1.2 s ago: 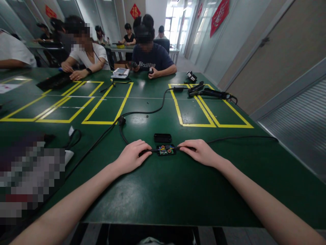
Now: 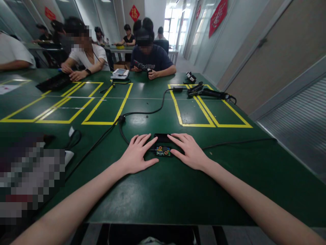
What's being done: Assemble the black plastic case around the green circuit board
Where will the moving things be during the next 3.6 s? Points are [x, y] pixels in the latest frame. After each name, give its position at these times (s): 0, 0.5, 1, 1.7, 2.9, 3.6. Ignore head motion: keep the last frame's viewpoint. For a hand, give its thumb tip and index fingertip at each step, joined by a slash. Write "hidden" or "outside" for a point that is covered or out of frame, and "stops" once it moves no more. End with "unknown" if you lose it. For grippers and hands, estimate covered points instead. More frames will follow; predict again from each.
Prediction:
black plastic case cover: [162, 137] [164, 143] [165, 144] [165, 149] [164, 156] [170, 160]
black plastic case base: [164, 154] [164, 154] [164, 154] [166, 159] [165, 161] [170, 165]
left hand: [157, 159]/[157, 138] [155, 159]/[159, 148] [154, 158]/[161, 137] [155, 158]/[162, 143] [162, 163]/[163, 152] [162, 162]/[167, 153]
right hand: [171, 149]/[166, 138] [174, 147]/[172, 148] [174, 147]/[168, 142] [174, 150]/[169, 149] [169, 161]/[168, 156] [170, 166]/[165, 155]

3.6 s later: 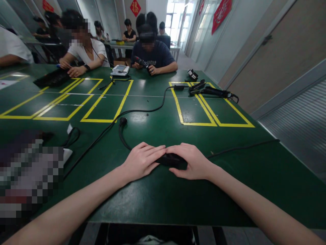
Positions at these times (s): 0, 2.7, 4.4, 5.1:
green circuit board with black power cord: hidden hidden [227, 124] [171, 159]
black plastic case cover: [170, 159] hidden hidden [167, 149]
left hand: [162, 161]/[167, 152] [156, 158]/[162, 153] [157, 160]/[162, 156] [166, 175]/[169, 153]

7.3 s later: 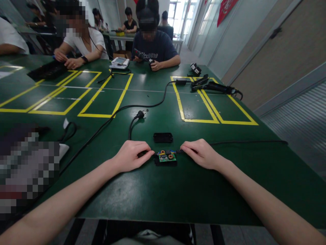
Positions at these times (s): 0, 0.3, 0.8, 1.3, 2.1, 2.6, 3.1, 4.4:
green circuit board with black power cord: [167, 157] [165, 158] [165, 158] [163, 155] [162, 152] [162, 152] [162, 152] [162, 157]
black plastic case cover: [163, 137] [163, 137] [163, 137] [163, 137] [163, 137] [165, 139] [163, 140] [163, 149]
black plastic case base: [166, 163] [166, 163] [166, 163] [164, 159] [162, 156] [162, 156] [162, 156] [161, 160]
left hand: [153, 152]/[149, 156] [153, 154]/[150, 157] [154, 153]/[150, 156] [155, 153]/[155, 154] [153, 153]/[158, 142] [155, 158]/[160, 136] [153, 156]/[159, 141] [154, 158]/[155, 157]
right hand: [180, 148]/[183, 156] [177, 152]/[182, 160] [177, 153]/[180, 159] [173, 150]/[177, 156] [171, 148]/[170, 146] [170, 148]/[162, 145] [169, 149]/[164, 147] [170, 157]/[173, 155]

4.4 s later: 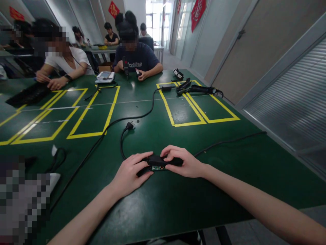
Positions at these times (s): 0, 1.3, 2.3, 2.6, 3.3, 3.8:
left hand: [151, 170]/[151, 168] [152, 172]/[154, 163] [155, 170]/[154, 167] [156, 170]/[154, 167] [155, 172]/[156, 164] [156, 168]/[156, 160]
right hand: [166, 167]/[168, 164] [167, 171]/[161, 167] [167, 167]/[178, 172] [162, 174]/[174, 176] [162, 173]/[169, 171] [161, 169]/[155, 161]

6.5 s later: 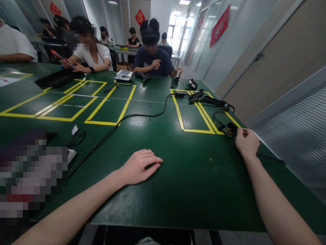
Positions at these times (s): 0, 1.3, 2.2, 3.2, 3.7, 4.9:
green circuit board with black power cord: [228, 131] [224, 132] [172, 166] [170, 162] [169, 157] [165, 153]
black plastic case cover: [232, 127] hidden [164, 154] [167, 147] [165, 148] [162, 144]
black plastic case base: [228, 135] hidden [168, 172] [171, 168] stops
left hand: [160, 165]/[164, 164] [160, 166]/[162, 167] [160, 169]/[162, 164] [160, 172]/[164, 149] [157, 165]/[161, 152] [152, 153]/[151, 153]
right hand: [238, 129]/[237, 130] [217, 135]/[222, 131] [173, 170]/[168, 161] [167, 166]/[163, 153] [174, 162]/[168, 147] [175, 150]/[177, 155]

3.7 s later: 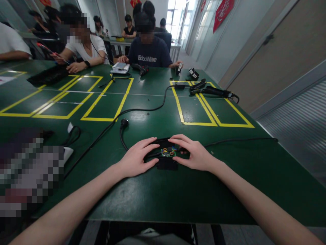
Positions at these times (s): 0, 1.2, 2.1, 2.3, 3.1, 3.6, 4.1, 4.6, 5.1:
black plastic case base: [167, 164] [167, 164] [167, 164] [165, 157] stops
left hand: [156, 160]/[160, 147] [150, 148]/[150, 148] [150, 153]/[148, 156] [149, 153]/[147, 155] [152, 153]/[154, 155] [150, 150]/[153, 147] [156, 160]/[159, 137] stops
right hand: [174, 156]/[167, 142] [175, 145]/[176, 149] [175, 153]/[176, 156] [174, 154]/[177, 155] [175, 153]/[172, 155] [178, 148]/[174, 150] [173, 145]/[170, 144] [172, 144]/[174, 144] [173, 145]/[175, 143]

